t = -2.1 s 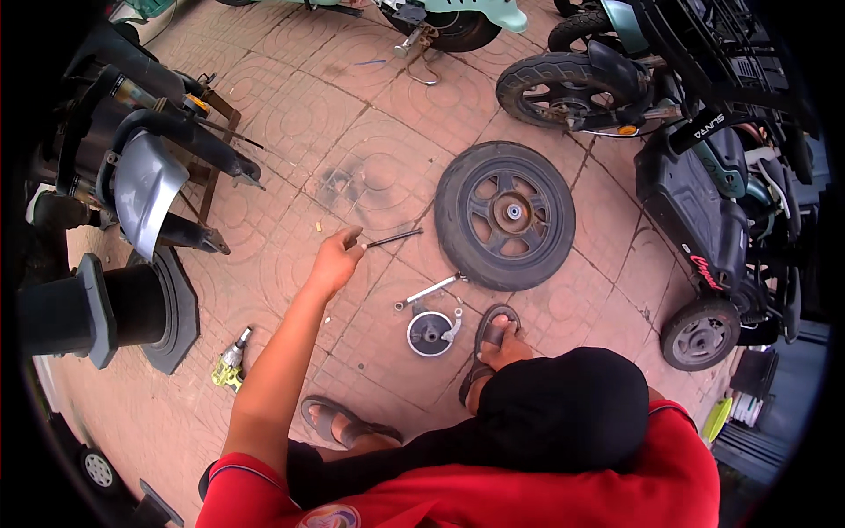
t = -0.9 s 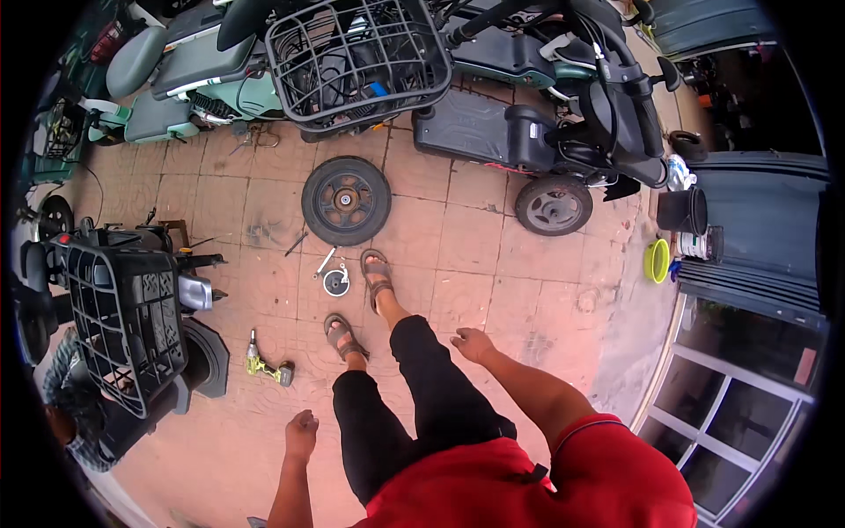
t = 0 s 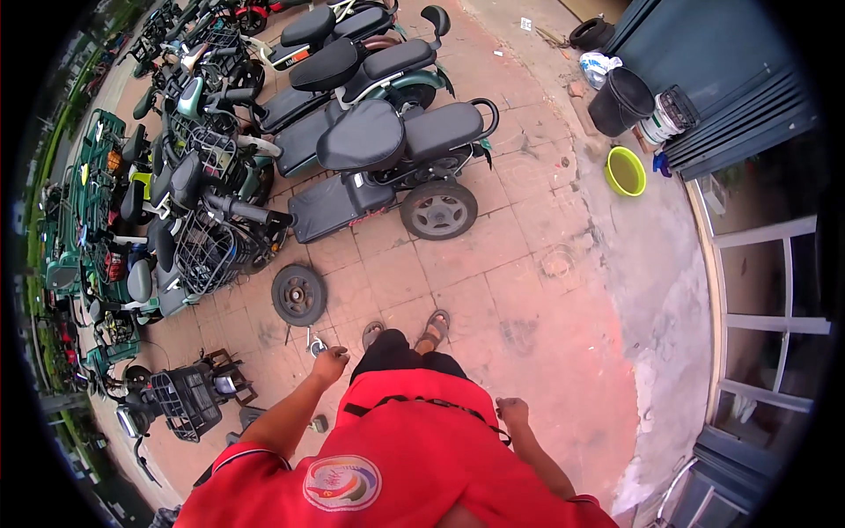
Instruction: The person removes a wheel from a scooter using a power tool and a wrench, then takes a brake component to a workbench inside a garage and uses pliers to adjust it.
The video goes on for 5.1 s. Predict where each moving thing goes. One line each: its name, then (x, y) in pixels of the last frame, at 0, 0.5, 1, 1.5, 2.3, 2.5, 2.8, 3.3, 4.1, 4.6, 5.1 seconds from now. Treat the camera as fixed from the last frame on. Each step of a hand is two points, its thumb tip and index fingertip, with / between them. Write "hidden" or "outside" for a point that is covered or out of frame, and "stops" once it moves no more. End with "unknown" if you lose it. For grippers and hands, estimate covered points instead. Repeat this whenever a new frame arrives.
left hand: (349, 357)/(346, 353) (349, 376)/(346, 377) (387, 225)/(382, 223) (455, 301)/(450, 305) (472, 89)/(467, 93) (499, 108)/(495, 112) (491, 66)/(487, 72) outside outside outside outside
right hand: (495, 401)/(497, 407) (516, 353)/(515, 358) (549, 273)/(553, 277) (594, 229)/(599, 236) (600, 184)/(598, 185) (602, 140)/(603, 145) (584, 84)/(586, 89) (562, 54)/(564, 63) outside outside outside

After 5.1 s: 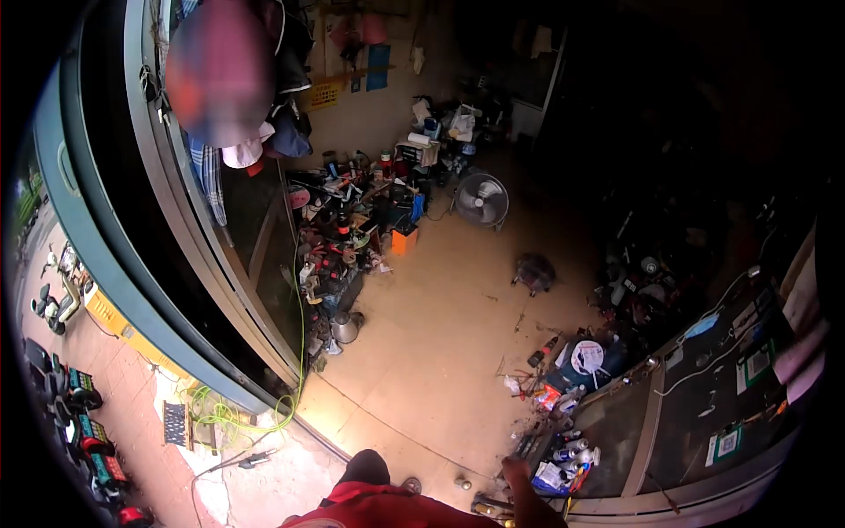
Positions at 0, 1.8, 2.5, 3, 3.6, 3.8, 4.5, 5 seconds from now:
left hand: (324, 498)/(324, 494) (390, 343)/(386, 350) (399, 268)/(395, 275) (411, 257)/(399, 267) (387, 238)/(381, 244) (371, 232)/(363, 233) (333, 245)/(332, 248) (329, 249)/(329, 248)
right hand: (501, 464)/(503, 463) (486, 329)/(490, 325) (434, 252)/(441, 256) (433, 238)/(439, 241) (369, 228)/(364, 219) (354, 226)/(346, 215) (345, 231)/(340, 225) (346, 229)/(341, 222)

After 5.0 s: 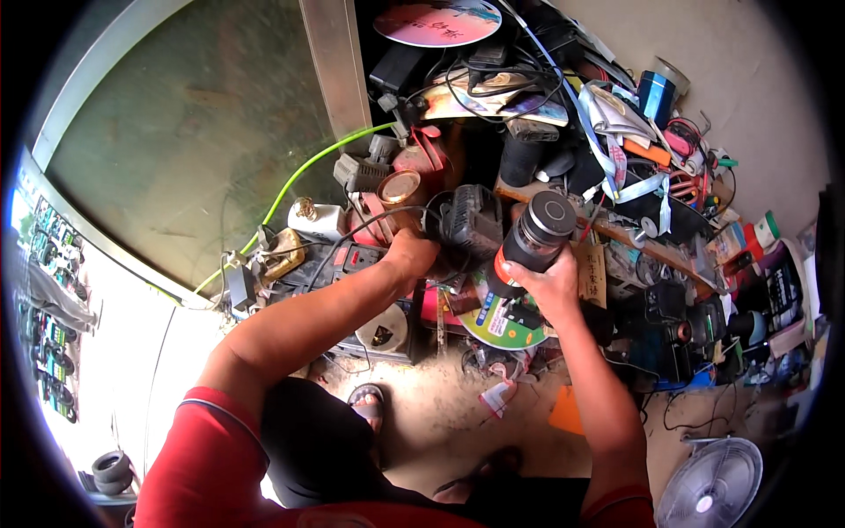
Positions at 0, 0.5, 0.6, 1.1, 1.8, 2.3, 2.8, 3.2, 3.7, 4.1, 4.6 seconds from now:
black thermos with orange band: (532, 242) (544, 233) (540, 235) (528, 232) (518, 229) (519, 232) (508, 238) stops
dusty black battery-powered device with round base: (467, 222) (402, 193) (366, 190) (327, 238) stops
left hand: (438, 246)/(445, 244) (365, 225)/(380, 227) (329, 228)/(345, 230) (296, 271)/(307, 270) (302, 320)/(301, 288) (348, 344)/(352, 310) (351, 343)/(354, 308) (364, 328)/(362, 308) (375, 323)/(373, 307) (383, 325)/(382, 304) (392, 318)/(396, 296)
right hand: (509, 266)/(530, 229) (523, 256)/(542, 219) (517, 257)/(536, 218) (507, 254)/(526, 221) (504, 263)/(526, 228) (510, 278)/(522, 238) (503, 285)/(520, 243) (521, 307)/(524, 263) (591, 272)/(591, 257) (589, 285)/(591, 265) (587, 286)/(588, 264)

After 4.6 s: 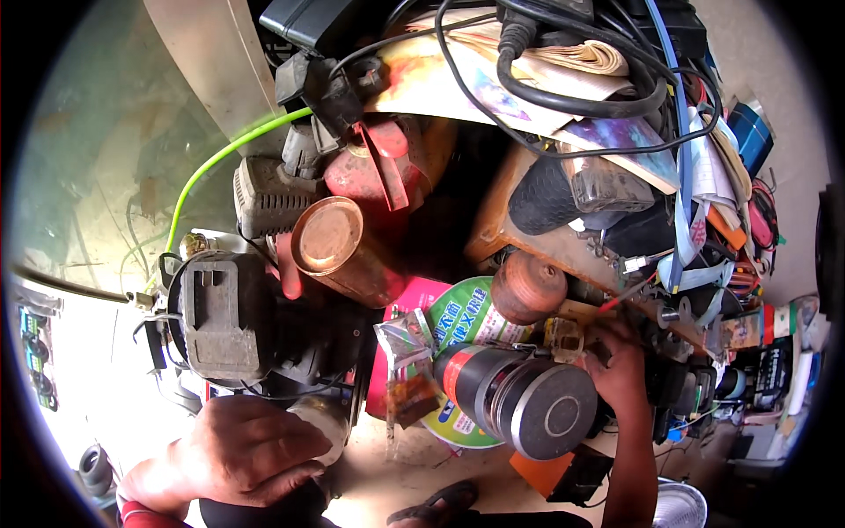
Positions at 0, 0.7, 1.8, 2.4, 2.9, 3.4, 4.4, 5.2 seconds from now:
round brown lidded jar: (529, 286) (529, 286) (529, 286) (529, 286) (510, 315) (507, 320) (507, 322) (512, 328)
left hand: (316, 468)/(318, 447) (458, 182)/(465, 174) (472, 262)/(472, 266) (506, 236)/(502, 242) (511, 268)/(508, 274) (518, 273)/(511, 278) (521, 271)/(507, 273) (528, 278)/(515, 286)
right hand: (587, 354)/(594, 328) (578, 348)/(583, 325) (583, 303)/(585, 292) (557, 282)/(549, 255) (542, 274)/(536, 257) (519, 248)/(525, 239) (535, 276)/(536, 271) (537, 239)/(530, 225)

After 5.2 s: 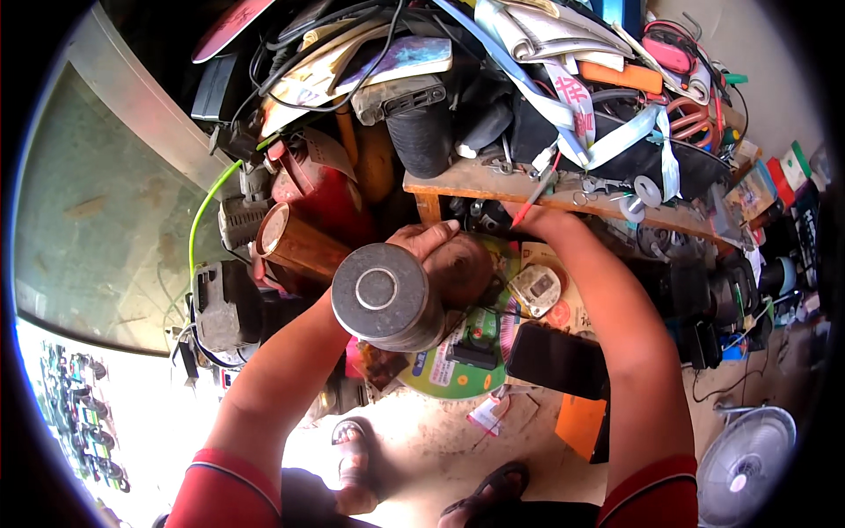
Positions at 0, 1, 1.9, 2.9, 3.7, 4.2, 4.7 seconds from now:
drum brake plate with lever arm: hidden hidden hidden (503, 219) (541, 230) (612, 262) (643, 276)
left hand: (455, 219)/(462, 236) (453, 218)/(459, 237) (460, 219)/(459, 230) (462, 223)/(458, 235) (452, 217)/(444, 230) (434, 213)/(433, 228) (344, 239)/(350, 214)
right hand: (496, 196)/(492, 188) (496, 216)/(486, 196) (514, 225)/(495, 202) (523, 234)/(511, 209) (564, 249)/(552, 221) (622, 277)/(609, 243) (656, 280)/(666, 241)

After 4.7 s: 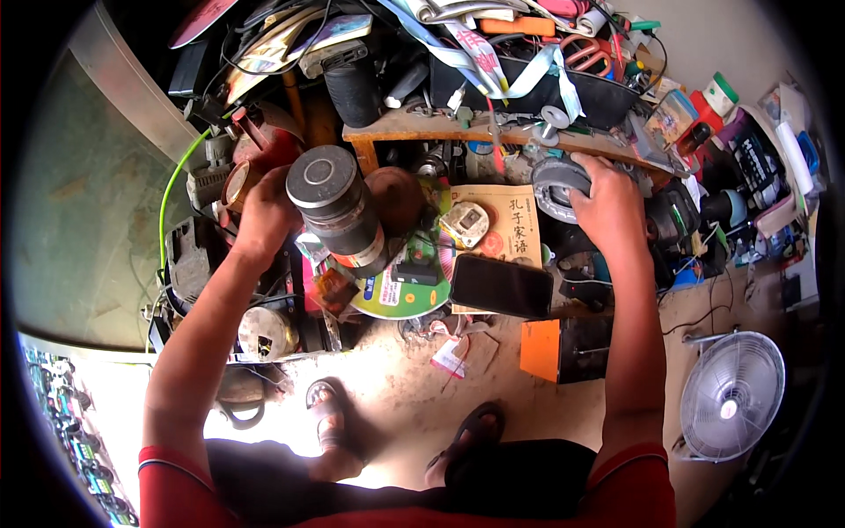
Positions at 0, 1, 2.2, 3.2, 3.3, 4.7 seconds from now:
drum brake plate with lever arm: (564, 189) (558, 330) hidden hidden hidden hidden
left hand: (296, 187)/(299, 167) (525, 336)/(530, 315) unknown
right hand: (577, 190)/(580, 156) (595, 366)/(637, 300) unknown

